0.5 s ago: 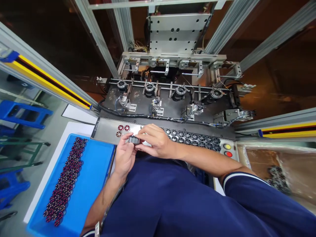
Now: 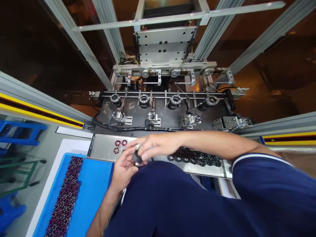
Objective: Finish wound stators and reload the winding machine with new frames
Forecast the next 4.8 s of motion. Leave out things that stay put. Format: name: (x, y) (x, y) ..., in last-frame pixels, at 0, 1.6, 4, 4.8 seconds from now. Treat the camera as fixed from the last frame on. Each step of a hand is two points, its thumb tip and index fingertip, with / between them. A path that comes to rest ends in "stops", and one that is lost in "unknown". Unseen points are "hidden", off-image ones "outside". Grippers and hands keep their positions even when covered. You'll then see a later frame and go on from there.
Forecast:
black ring stator frame: (137, 158) (144, 99) hidden (143, 99)
black ring stator frame: hidden (160, 144) (120, 166) (135, 165)
left hand: (137, 162)/(136, 148) (156, 149)/(162, 143) outside/(89, 191) (134, 179)/(134, 160)
right hand: (140, 151)/(144, 157) (151, 101)/(142, 99) (72, 234)/outside (141, 180)/(138, 185)

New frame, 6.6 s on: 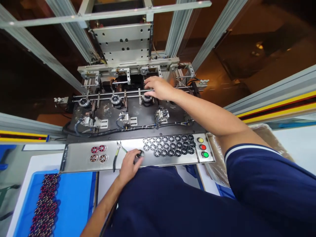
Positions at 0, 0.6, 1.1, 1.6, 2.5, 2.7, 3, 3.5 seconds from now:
black ring stator frame: (140, 155) (117, 172) (124, 171) hidden hidden (180, 93) stops
left hand: (140, 156)/(140, 151) (115, 177)/(113, 164) (126, 175)/(123, 166) (131, 154)/(125, 142) (131, 154)/(125, 143) (129, 154)/(124, 144) (128, 155)/(123, 145) (83, 152)/(78, 147)
right hand: (141, 99)/(141, 95) (118, 180)/(113, 168) (128, 177)/(129, 182) unknown

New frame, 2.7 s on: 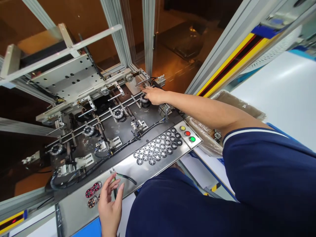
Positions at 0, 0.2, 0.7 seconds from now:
left hand: (121, 184)/(113, 175) (121, 184)/(113, 176) (73, 209)/(65, 205)
right hand: (149, 99)/(145, 98) (154, 102)/(144, 99) (169, 121)/(163, 109)

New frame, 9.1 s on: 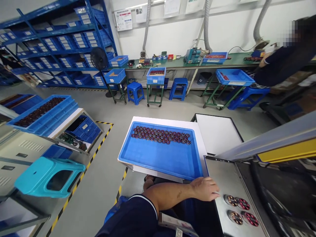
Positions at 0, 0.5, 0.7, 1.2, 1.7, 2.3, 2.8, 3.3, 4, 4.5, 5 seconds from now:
left hand: (221, 197)/(216, 192) (226, 188)/(224, 180) (233, 186)/(229, 177) (232, 186)/(229, 178) (236, 185)/(231, 178) (280, 184)/(269, 179) outside outside outside outside outside

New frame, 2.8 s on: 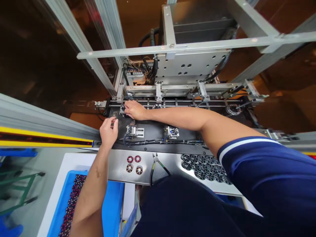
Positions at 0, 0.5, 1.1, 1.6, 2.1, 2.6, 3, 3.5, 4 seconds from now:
left hand: (117, 119)/(116, 117) (126, 117)/(127, 108) (125, 120)/(127, 109) (135, 121)/(134, 113) (154, 127)/(155, 119) (157, 121)/(160, 109) (155, 122)/(159, 109) (165, 117)/(164, 108) (194, 121)/(195, 109)
right hand: (127, 113)/(127, 114) (125, 100)/(129, 101) (140, 113)/(143, 111) (159, 116)/(161, 117) (162, 111)/(162, 113) unknown

